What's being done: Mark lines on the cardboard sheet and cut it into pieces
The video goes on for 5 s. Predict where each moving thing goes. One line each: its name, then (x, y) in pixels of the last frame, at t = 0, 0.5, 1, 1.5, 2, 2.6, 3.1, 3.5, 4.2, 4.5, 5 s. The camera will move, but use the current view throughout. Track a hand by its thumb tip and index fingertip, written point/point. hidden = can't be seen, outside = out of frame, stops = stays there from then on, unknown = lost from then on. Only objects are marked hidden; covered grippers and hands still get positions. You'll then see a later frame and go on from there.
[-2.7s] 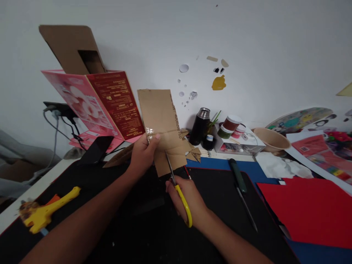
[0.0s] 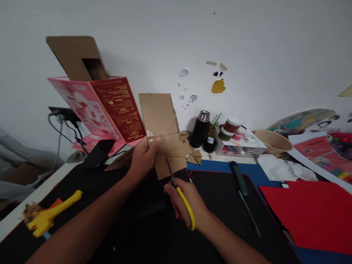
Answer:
right hand: (163, 184)/(165, 194) (162, 185)/(166, 195) (164, 186)/(168, 197) (165, 186)/(169, 198) (159, 194)/(163, 196) (160, 191)/(160, 191) (161, 189)/(161, 194) (162, 188)/(162, 195) stops

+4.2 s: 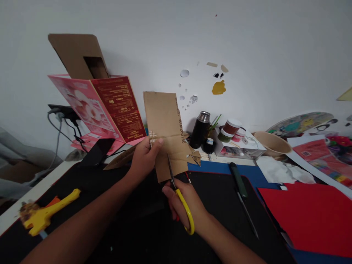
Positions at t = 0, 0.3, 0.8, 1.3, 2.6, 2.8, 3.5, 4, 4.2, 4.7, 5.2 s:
right hand: (160, 186)/(164, 195) (160, 186)/(165, 194) (162, 186)/(167, 194) (163, 186)/(169, 195) (162, 188)/(164, 194) (158, 193)/(160, 188) (158, 192)/(160, 190) (158, 191)/(160, 193) stops

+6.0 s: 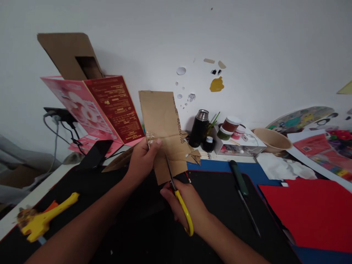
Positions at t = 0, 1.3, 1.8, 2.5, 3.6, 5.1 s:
right hand: (160, 190)/(162, 194) (166, 186)/(167, 196) (159, 195)/(162, 193) (155, 210)/(159, 189) (156, 213)/(159, 195) (163, 185)/(168, 195)

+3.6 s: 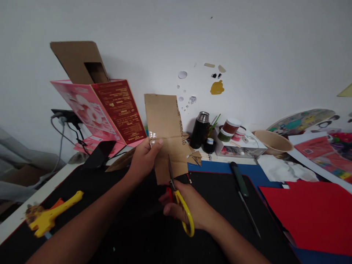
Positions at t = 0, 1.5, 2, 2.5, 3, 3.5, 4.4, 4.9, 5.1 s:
brown cardboard sheet: (166, 136) (167, 140) (166, 139) (167, 141) (168, 142) (167, 142) (166, 138) (168, 141) (169, 143)
right hand: (157, 212)/(160, 194) (164, 185)/(169, 195) (164, 185)/(168, 195) (164, 184)/(169, 197) (164, 185)/(170, 197) (164, 185)/(171, 198) (162, 192)/(164, 191) (165, 186)/(166, 195) (168, 183)/(168, 194)

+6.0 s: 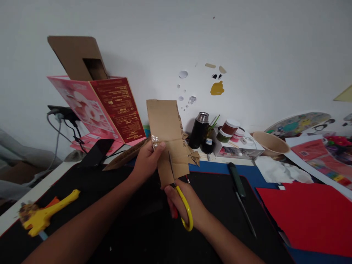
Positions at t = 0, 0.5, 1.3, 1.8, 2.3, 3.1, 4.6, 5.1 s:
brown cardboard sheet: (168, 141) (169, 139) (170, 139) (168, 135) (147, 124) (163, 179) (165, 134) (158, 149)
scissors with yellow and red handles: (177, 190) (176, 192) (176, 194) (173, 196) (174, 197) (203, 170) (207, 170) (197, 174)
left hand: (165, 142)/(166, 145) (166, 142)/(168, 145) (167, 144)/(168, 146) (163, 141)/(164, 146) (143, 125)/(145, 128) (168, 169)/(160, 172) (157, 140)/(152, 141) (144, 126)/(146, 129)
right hand: (163, 186)/(164, 195) (157, 196)/(164, 197) (159, 197)/(165, 199) (154, 202)/(154, 194) (155, 200)/(155, 195) (195, 160)/(192, 166) (200, 158)/(198, 162) (190, 161)/(180, 168)

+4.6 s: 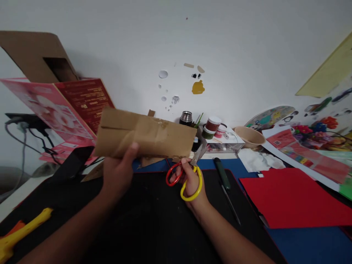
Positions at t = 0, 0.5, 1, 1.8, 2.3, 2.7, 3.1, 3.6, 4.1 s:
brown cardboard sheet: (146, 136) (140, 152) (141, 155) (153, 144) (120, 117) (128, 119) (136, 122) stops
scissors with yellow and red handles: (191, 168) (181, 173) (174, 179) (180, 175) (176, 178) (163, 192) stops
left hand: (136, 143)/(133, 144) (122, 129)/(126, 132) unknown
right hand: (183, 156)/(182, 161) (173, 161)/(165, 169) (158, 176)/(163, 176) (165, 169)/(167, 169) (163, 172)/(161, 174) (146, 192)/(147, 193) (147, 190)/(148, 193) (150, 188)/(149, 191) (149, 188)/(149, 192)

